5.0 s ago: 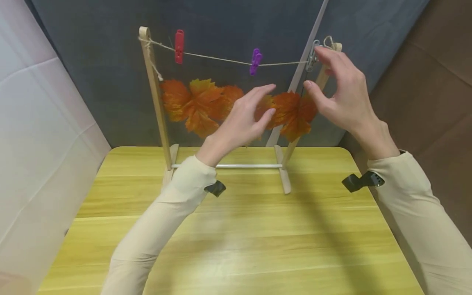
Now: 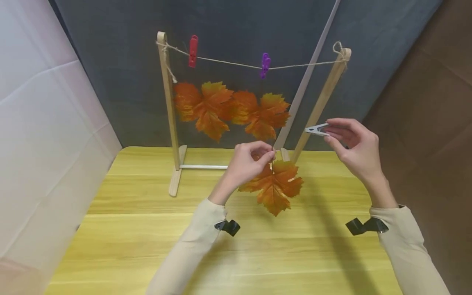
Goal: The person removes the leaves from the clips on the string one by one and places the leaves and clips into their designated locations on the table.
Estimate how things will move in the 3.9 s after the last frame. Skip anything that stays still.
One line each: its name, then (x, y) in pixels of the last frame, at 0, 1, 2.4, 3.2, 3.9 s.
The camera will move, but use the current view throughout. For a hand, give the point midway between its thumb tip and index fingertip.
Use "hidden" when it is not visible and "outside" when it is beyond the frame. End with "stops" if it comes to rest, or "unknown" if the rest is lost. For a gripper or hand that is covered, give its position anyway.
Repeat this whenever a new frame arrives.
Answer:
orange maple leaf: (274, 186) (195, 210) (150, 230) (150, 228) (151, 232)
gray clothespin: (317, 129) (310, 170) (309, 202) stops
left hand: (264, 154) (184, 176) (139, 200) (142, 200) (139, 196)
right hand: (315, 132) (307, 174) (305, 202) (309, 205) (313, 201)

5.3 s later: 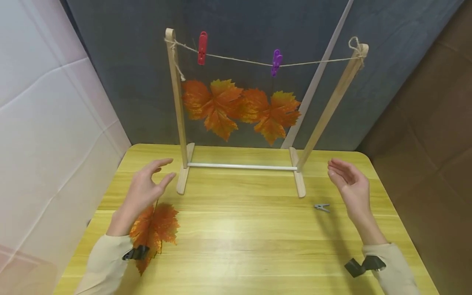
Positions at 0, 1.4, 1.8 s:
left hand: (164, 167) (209, 123) (227, 103)
right hand: (318, 166) (301, 99) (293, 77)

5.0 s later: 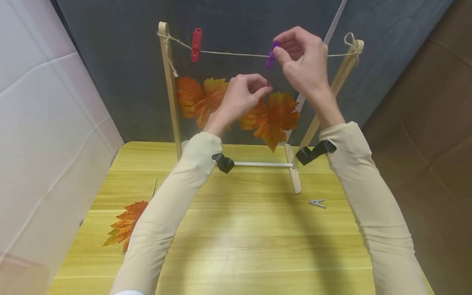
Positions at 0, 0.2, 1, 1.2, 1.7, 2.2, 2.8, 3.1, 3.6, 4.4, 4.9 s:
orange maple leaf: (271, 116) (272, 121) (283, 143) (277, 151) (258, 172) (242, 188) (221, 207) (210, 210) (206, 213) (210, 217) (210, 217)
purple clothespin: (273, 55) (277, 51) (295, 57) (295, 70) (294, 108) (294, 135) (298, 161) (300, 172) (303, 193) (316, 214) (317, 215)
left hand: (261, 90) (262, 96) (267, 122) (261, 127) (243, 145) (229, 158) (211, 173) (200, 177) (195, 182) (201, 185) (200, 184)
right hand: (264, 47) (270, 40) (286, 52) (286, 66) (287, 100) (288, 133) (293, 161) (294, 172) (297, 194) (309, 214) (312, 214)

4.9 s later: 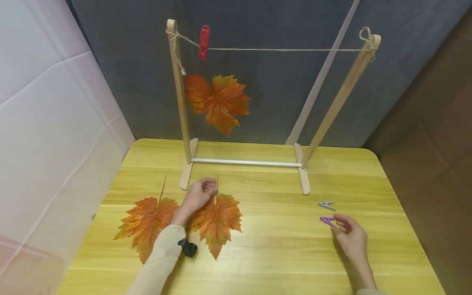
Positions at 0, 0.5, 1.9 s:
left hand: (208, 185) (200, 179) (194, 108)
right hand: (323, 220) (332, 206) (302, 126)

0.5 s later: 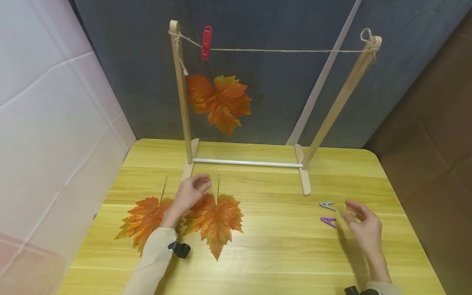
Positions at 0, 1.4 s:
left hand: (201, 179) (196, 109)
right hand: (333, 207) (303, 126)

